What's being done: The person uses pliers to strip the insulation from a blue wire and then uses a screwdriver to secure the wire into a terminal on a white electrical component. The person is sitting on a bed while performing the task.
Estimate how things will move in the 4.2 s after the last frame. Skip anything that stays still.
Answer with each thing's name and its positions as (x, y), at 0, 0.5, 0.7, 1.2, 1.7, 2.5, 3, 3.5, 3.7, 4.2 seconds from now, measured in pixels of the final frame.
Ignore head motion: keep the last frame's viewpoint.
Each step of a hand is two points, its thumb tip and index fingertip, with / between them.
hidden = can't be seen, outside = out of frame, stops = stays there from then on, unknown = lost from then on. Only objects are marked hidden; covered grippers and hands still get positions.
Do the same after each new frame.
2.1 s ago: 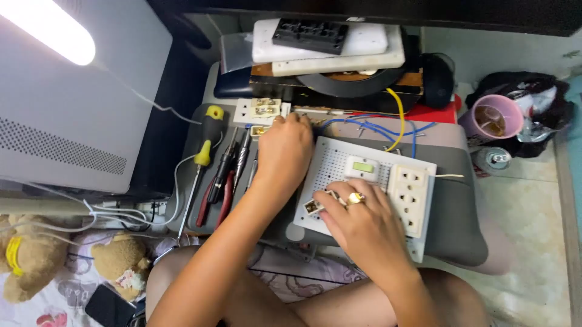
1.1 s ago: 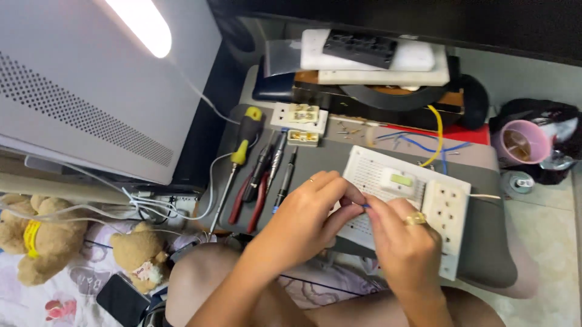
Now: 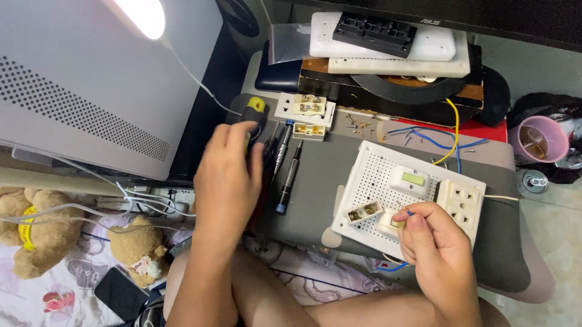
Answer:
red-handled pliers: (268, 168) (268, 168) (262, 179) (260, 170) (268, 149) (303, 143) (342, 186) (383, 214) (388, 218) (393, 229)
short blue wire: (403, 262) (414, 263) (408, 265) (402, 270) (393, 268) (399, 271) (396, 265) (404, 253) stops
black pen-shaped tester screwdriver: (271, 147) (271, 147) (271, 147) (253, 163) (255, 166) (256, 159) stops
left hand: (257, 145)/(253, 128) (245, 154)/(247, 152) (262, 212)/(242, 206) (253, 202)/(236, 208) (228, 178)/(224, 195) (307, 197)/(308, 210) (350, 220)/(375, 197) (352, 211)/(388, 193) (345, 212)/(379, 204) (372, 229)/(371, 219)
right hand: (414, 218)/(395, 223) (441, 211)/(428, 211) (434, 212)/(420, 213) (422, 219)/(407, 222) (408, 216)/(394, 219) (412, 224)/(397, 230) (415, 231)/(395, 231) (449, 229)/(439, 227) (450, 241)/(442, 235) (452, 250)/(452, 248)

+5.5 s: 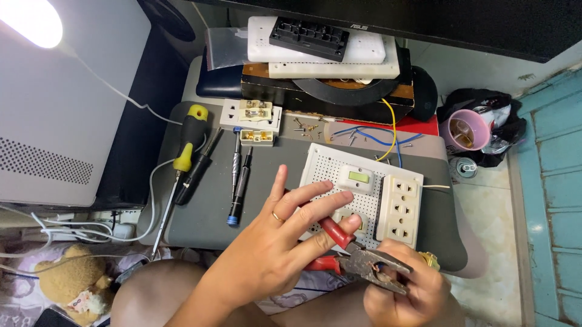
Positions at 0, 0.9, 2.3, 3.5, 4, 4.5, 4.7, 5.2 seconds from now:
red-handled pliers: (350, 257) (349, 254) (334, 252) (301, 194) (287, 194) (233, 153) (235, 155) (299, 193)
short blue wire: hidden hidden hidden (390, 220) (344, 183) (347, 199) (349, 206) (354, 228)
left hand: (335, 254)/(354, 220) (327, 239)/(348, 213) (327, 258)/(314, 218) (292, 196)/(268, 195) (257, 190)/(268, 172) (200, 170)/(203, 167) (196, 174)/(204, 166) (311, 228)/(314, 206)
right hand: (377, 276)/(379, 261) (381, 268)/(388, 251) (365, 258)/(375, 249) (351, 218)/(371, 181) (332, 188)/(326, 187) (326, 130)/(323, 120) (325, 127)/(329, 124) (459, 153)/(433, 171)

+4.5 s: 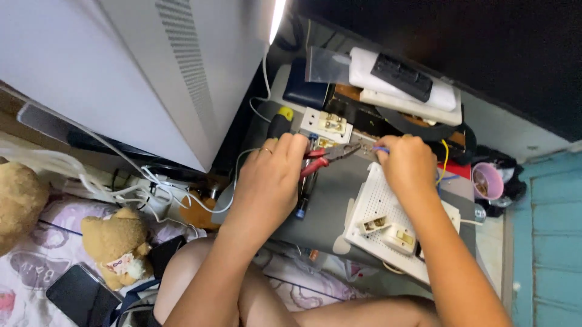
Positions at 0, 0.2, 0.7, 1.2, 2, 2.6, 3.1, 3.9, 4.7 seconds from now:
red-handled pliers: (326, 156) (327, 158) (389, 202) (386, 214) (389, 211) (411, 237) (420, 256) (419, 257) (402, 260)
short blue wire: (419, 216) (423, 222) (436, 240) (433, 251) (421, 253) (444, 251) (465, 249) (480, 252) (469, 252)
left hand: (289, 163)/(297, 162) (285, 166)/(298, 162) (398, 233)/(398, 216) (391, 228)/(400, 229) (363, 230)/(362, 217) (386, 227)/(400, 225) (405, 238)/(400, 240) (408, 241)/(395, 241) (403, 263)/(380, 230)
right hand: (379, 154)/(378, 145) (380, 151)/(383, 149) (548, 197)/(519, 207) (506, 244)/(491, 243) (428, 255)/(417, 252) (448, 263)/(435, 259) (437, 271)/(424, 262) (441, 275)/(427, 266) (426, 269)/(417, 262)

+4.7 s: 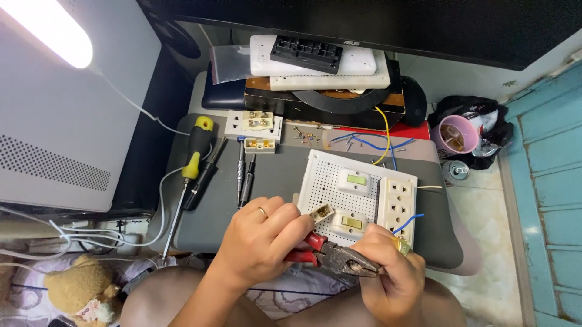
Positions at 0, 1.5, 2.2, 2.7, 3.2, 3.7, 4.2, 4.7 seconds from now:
red-handled pliers: (324, 253) (322, 259) (323, 257) (289, 225) (311, 219) (293, 176) (285, 160) (277, 149)
short blue wire: (405, 225) (398, 228) (395, 230) (489, 269) (373, 237) (341, 175) (332, 152) (332, 135)
left hand: (315, 259)/(305, 224) (315, 231)/(328, 205) (318, 245)/(291, 239) (281, 244)/(275, 231) (307, 216)/(280, 214) (283, 191)/(270, 188) (252, 180)/(264, 180) (249, 168)/(260, 173)
right hand: (362, 255)/(354, 249) (359, 259)/(349, 271) (354, 261)/(350, 261) (423, 243)/(418, 239) (345, 227)/(340, 204) (316, 169)/(314, 158) (317, 155)/(311, 140) (316, 126)/(305, 121)

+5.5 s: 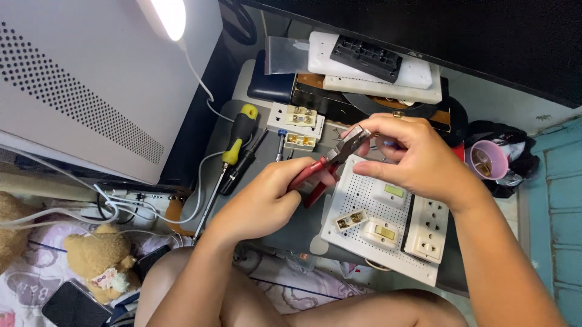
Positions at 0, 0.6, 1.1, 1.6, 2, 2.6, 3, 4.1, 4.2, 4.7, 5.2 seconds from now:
red-handled pliers: (327, 165) (333, 174) (327, 175) (313, 166) (300, 151) (352, 225) (344, 207) (384, 249) (385, 249) (384, 255) (380, 246)
short blue wire: (389, 144) (386, 140) (379, 167) (400, 167) (410, 191) (431, 239) (434, 238) (448, 229) (449, 230) (471, 255) (403, 263)
left hand: (288, 193)/(330, 186) (294, 198)/(334, 196) (287, 203)/(326, 201) (274, 196)/(315, 190) (310, 189)/(304, 186) (383, 256)/(375, 240) (325, 227)/(342, 228) (372, 232)/(359, 233) (370, 230)/(358, 235) (371, 235)/(359, 237) (362, 225)/(349, 234)
right hand: (353, 167)/(344, 139) (355, 164)/(359, 161) (361, 147)/(358, 156) (360, 126)/(369, 132) (416, 194)/(382, 180) (390, 262)/(374, 237) (415, 267)/(383, 257) (418, 267)/(396, 249) (416, 269)/(397, 247) (406, 275)/(395, 261) (404, 258)/(397, 245)

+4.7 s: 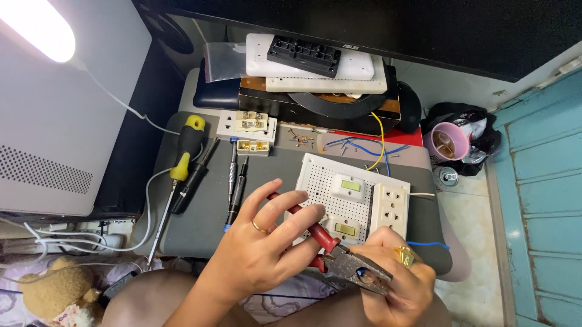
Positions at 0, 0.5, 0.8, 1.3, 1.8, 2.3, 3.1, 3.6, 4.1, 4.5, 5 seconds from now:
red-handled pliers: (333, 256) (329, 247) (329, 246) (326, 242) (322, 254) (315, 264) (309, 269) stops
short blue wire: (420, 244) (357, 261) (357, 259) (357, 255) (349, 267) (342, 283) hidden hidden (336, 287) (338, 291) hidden
left hand: (317, 238)/(309, 241) (308, 228)/(299, 238) (309, 230)/(304, 236) (308, 229)/(300, 235) (303, 231)/(320, 212) (298, 231)/(308, 225) (296, 230)/(300, 231) (297, 230)/(299, 233) (295, 230)/(297, 233) (298, 233)/(298, 234) (294, 228)/(314, 222)
right hand: (359, 274)/(350, 260) (357, 256)/(350, 243) (356, 257)/(350, 241) (361, 255)/(355, 240) (354, 267)/(347, 253) (349, 276)/(345, 281) (335, 277)/(337, 294) (337, 282)/(336, 289) (327, 284)/(337, 287) (342, 279)/(334, 293) (340, 287)/(333, 292)

